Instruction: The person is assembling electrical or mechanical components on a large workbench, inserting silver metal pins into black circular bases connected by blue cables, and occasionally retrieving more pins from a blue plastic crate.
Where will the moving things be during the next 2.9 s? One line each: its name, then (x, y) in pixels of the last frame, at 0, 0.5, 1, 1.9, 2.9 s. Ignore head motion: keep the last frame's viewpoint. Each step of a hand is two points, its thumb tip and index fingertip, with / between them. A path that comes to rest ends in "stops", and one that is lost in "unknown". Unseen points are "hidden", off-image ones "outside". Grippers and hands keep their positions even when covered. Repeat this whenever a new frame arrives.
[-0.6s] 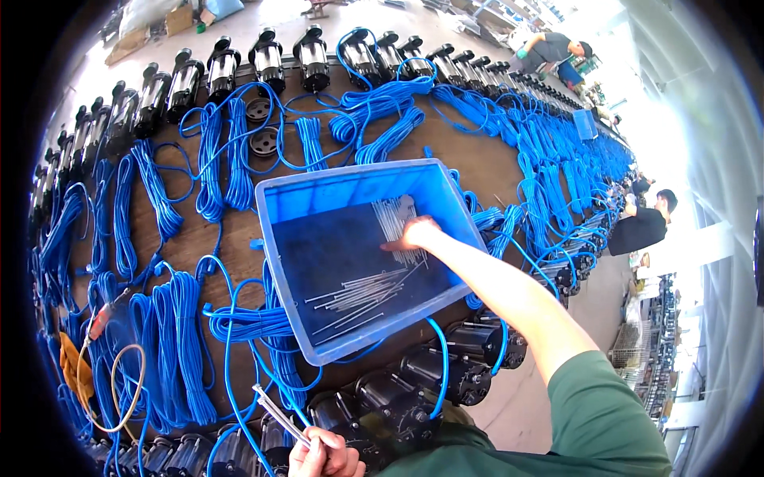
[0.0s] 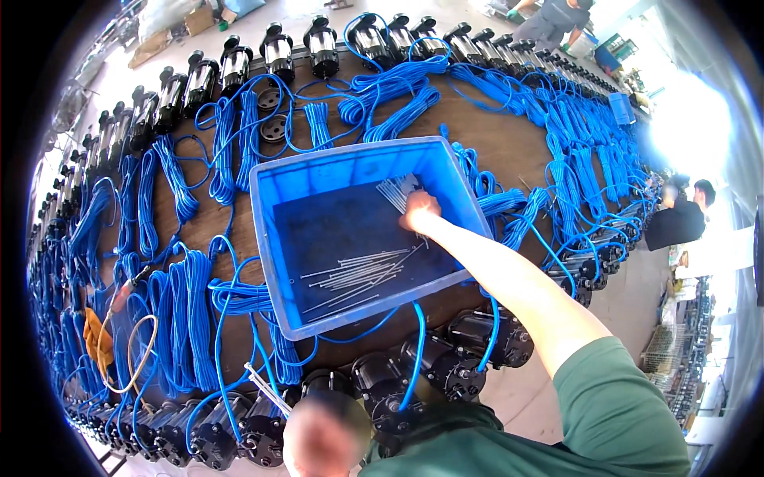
small bunch of silver pins: (270, 391) (258, 400) (263, 394) (280, 416) hidden
large bunch of silver pins: (400, 197) (409, 202) (413, 210) (414, 210) (560, 361)
left hand: (295, 427)/(312, 422) (292, 421)/(307, 427) (302, 428)/(323, 435) (309, 433)/(328, 440) (578, 376)/(577, 380)
right hand: (403, 221)/(416, 205) (439, 200)/(440, 198) (436, 203)/(434, 199) (443, 204)/(438, 199) (565, 407)/(575, 391)

